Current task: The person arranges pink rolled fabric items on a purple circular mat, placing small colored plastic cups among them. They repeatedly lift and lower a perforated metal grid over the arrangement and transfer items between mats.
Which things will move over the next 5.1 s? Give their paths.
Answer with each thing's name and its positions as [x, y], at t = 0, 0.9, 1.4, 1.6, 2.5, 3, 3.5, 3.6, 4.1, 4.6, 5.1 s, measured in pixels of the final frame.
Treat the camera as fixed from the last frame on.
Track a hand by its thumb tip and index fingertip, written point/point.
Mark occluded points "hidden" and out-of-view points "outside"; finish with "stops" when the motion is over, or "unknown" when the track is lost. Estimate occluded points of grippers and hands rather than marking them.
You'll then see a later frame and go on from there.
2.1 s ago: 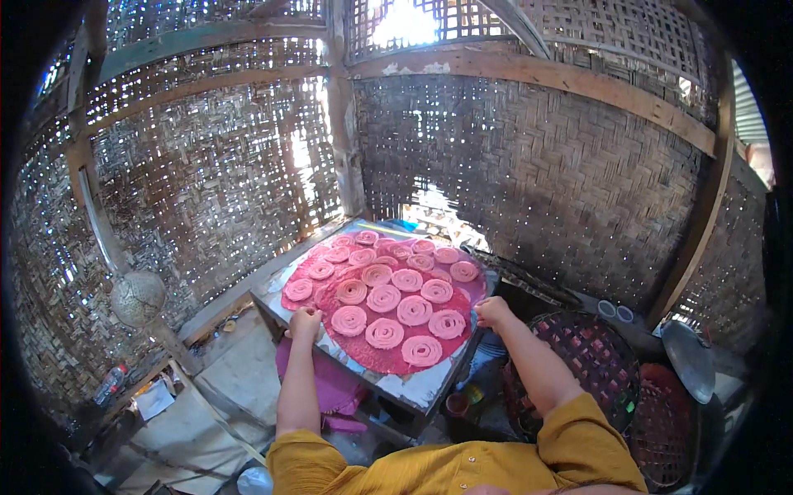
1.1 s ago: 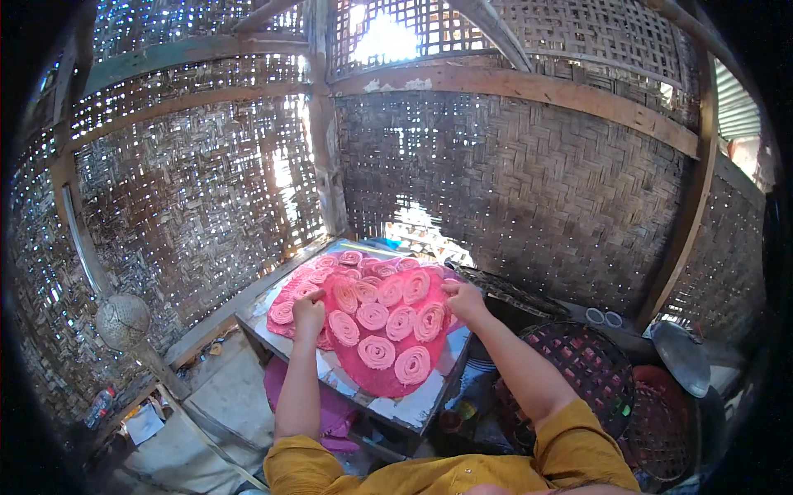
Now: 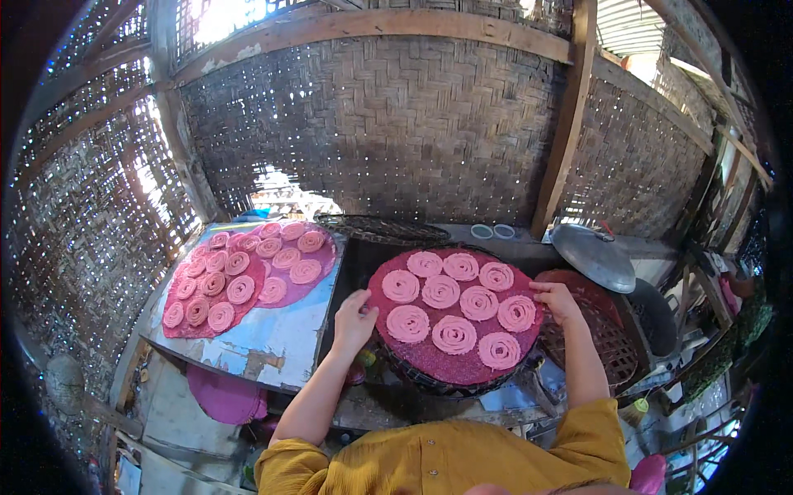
orange plastic cup: [356, 374] [357, 374] [361, 389] [390, 403] [443, 383] [472, 370] stops
blue plastic cup: hidden hidden hidden hidden [436, 393] [529, 280] stops
pink plastic cup: hidden hidden hidden hidden hidden [436, 361] [458, 291] [454, 271] [442, 240] stops
green plastic cup: hidden hidden hidden hidden hidden hidden hidden hidden [362, 287] [380, 304] [378, 304]
left hand: [370, 309]/[367, 292] [366, 387]/[345, 366] [380, 408]/[348, 374] [407, 421]/[384, 377] [433, 417]/[423, 370] [423, 388]/[397, 333] [439, 322]/[415, 261] [444, 301]/[420, 239] [377, 294]/[336, 263] [395, 318]/[362, 271] [319, 351]/[284, 333]
right hand: [535, 300]/[529, 286] [534, 307]/[530, 292] [437, 414]/[431, 377] [405, 425]/[396, 382] [451, 414]/[443, 361] [515, 292]/[530, 259] [462, 298]/[460, 254] [438, 292]/[428, 251] [435, 256]/[444, 241] [414, 232]/[426, 213] [413, 241]/[409, 237]

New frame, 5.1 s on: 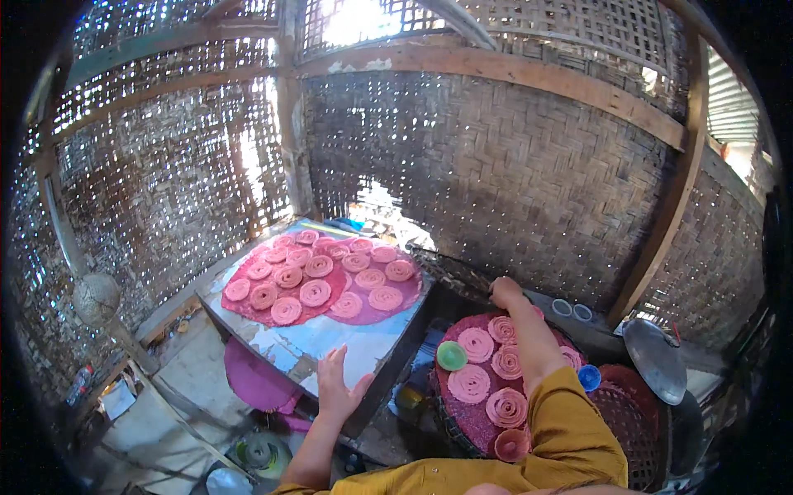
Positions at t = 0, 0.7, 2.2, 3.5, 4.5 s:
dark round lattice tray: [458, 273] [505, 258] [516, 372] stops
left hand: [371, 378]/[344, 350] [362, 335]/[358, 320] [330, 296]/[321, 287] [227, 295]/[222, 301] [225, 296]/[222, 300]
right hand: [494, 298]/[491, 293] [563, 313]/[557, 302] [516, 400]/[516, 387] [349, 295]/[365, 295] [339, 300]/[355, 300]

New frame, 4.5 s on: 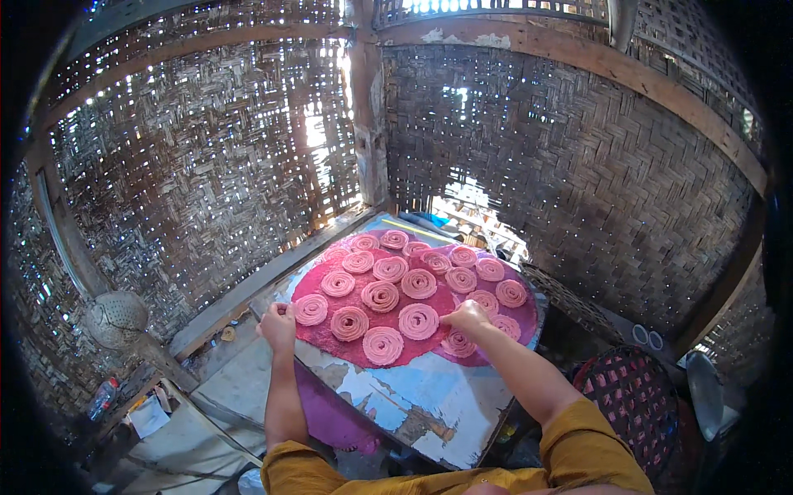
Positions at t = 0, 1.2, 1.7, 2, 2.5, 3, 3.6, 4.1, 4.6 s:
red mesh mat with nine pink spirals: [374, 304] [367, 294] [457, 282] [616, 353] [627, 422] stops
blue plastic cup: hidden hidden hidden hidden hidden hidden hidden [554, 442] [639, 470]
yellow plastic cup: [506, 434] [506, 434] [506, 434] [506, 434] [506, 434] [506, 434] [524, 448] [548, 465] [626, 480]
left hand: [289, 306]/[284, 310] [294, 272]/[304, 260] [364, 243]/[380, 219] [538, 323]/[548, 296] [552, 419]/[561, 396] [489, 429]/[489, 410] [489, 399]/[495, 392] [551, 466]/[535, 430] [609, 492]/[650, 457]
right hand: [440, 323]/[455, 321] [420, 317]/[420, 312] [563, 282]/[556, 268] [689, 355]/[686, 329] [662, 446]/[668, 428] [664, 447]/[670, 430] [668, 447]/[674, 436] [653, 478]/[665, 452] [637, 492]/[652, 442]

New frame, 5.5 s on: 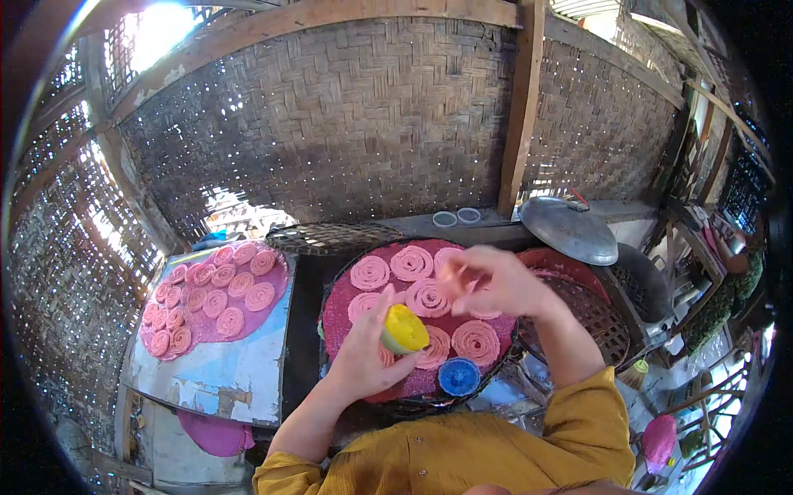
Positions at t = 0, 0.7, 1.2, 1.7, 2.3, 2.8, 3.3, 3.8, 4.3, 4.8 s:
yellow plastic cup: [405, 328] [370, 259] [391, 231] [391, 243] stops
pale green plastic cup: [392, 342] [356, 270] [326, 311] [336, 327] stops
gray-brown round lattice tray: [335, 238] [335, 238] [335, 238] [335, 238] [335, 238] [330, 229] [305, 192] [426, 291] [419, 315] [397, 324]
left hand: [418, 357]/[388, 289] [381, 285]/[342, 214] [341, 324]/[300, 274] [352, 346]/[317, 287] [311, 242]/[314, 244] [302, 232]/[297, 228] [265, 217]/[256, 207] [297, 313]/[303, 284] [324, 345]/[317, 317] [229, 326]/[227, 321]
right hand: [460, 308]/[453, 260] [401, 273]/[389, 225] [385, 247]/[394, 224] [383, 254]/[391, 214] [470, 285]/[467, 235] [531, 326]/[528, 284] [537, 334]/[535, 293] [559, 266]/[541, 257] [526, 303]/[523, 289] [519, 252]/[524, 226]

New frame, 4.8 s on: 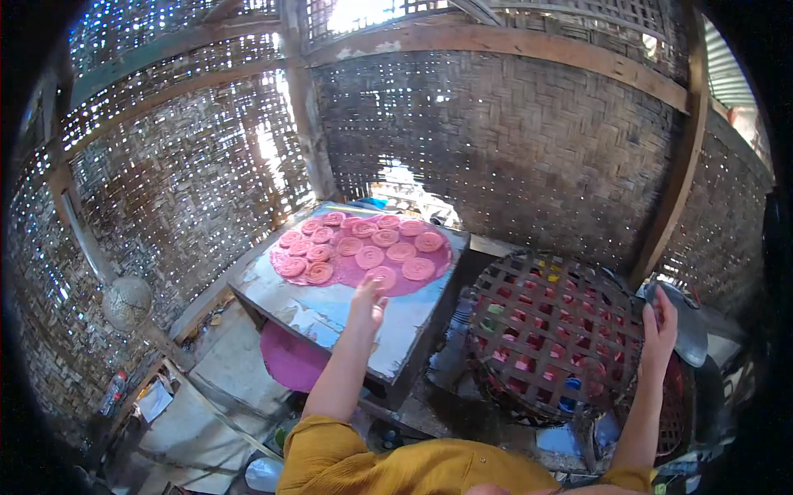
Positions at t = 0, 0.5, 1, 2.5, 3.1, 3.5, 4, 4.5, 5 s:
purple mesh mat with ten pink spirals: [393, 254] [393, 254] [396, 261] [584, 305] [575, 326] [573, 327] [570, 314] stops
purple mesh mat with twelve pink spirals: [309, 250] [309, 250] [309, 250] [309, 250] [309, 250] [309, 250] [319, 252] [341, 283] [355, 296]
left hand: [378, 281]/[373, 277] [350, 274]/[351, 274] [356, 274]/[351, 268] [520, 307]/[521, 274] [482, 303]/[479, 282] [367, 294]/[359, 282] [357, 286]/[344, 281] [367, 341]/[368, 335] [303, 272]/[296, 280]
right hand: [646, 309]/[656, 290] [455, 219]/[464, 214] [464, 257]/[468, 258] [650, 298]/[650, 276] [642, 353]/[643, 334] [643, 349]/[648, 332] [546, 390]/[555, 353] [406, 339]/[422, 326] [407, 319]/[419, 310]

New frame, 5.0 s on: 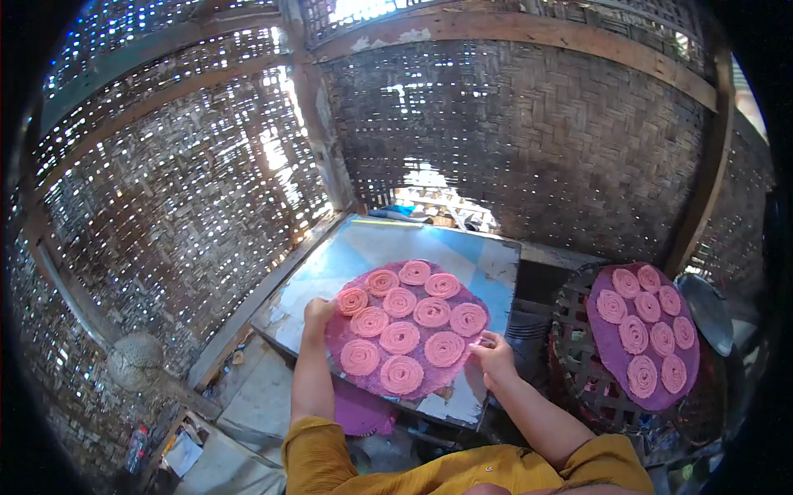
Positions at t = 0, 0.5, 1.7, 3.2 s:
purple mesh mat with twelve pink spirals: [406, 327] [381, 323] [621, 360] [621, 360]
black lifting strap: hidden hidden [662, 413] [682, 346]
left hand: [335, 299]/[326, 307] [324, 270]/[322, 276] [510, 313]/[505, 309] [414, 372]/[425, 357]
right hand: [469, 347]/[478, 334] [468, 336]/[470, 305] [676, 397]/[680, 383] [711, 306]/[706, 309]

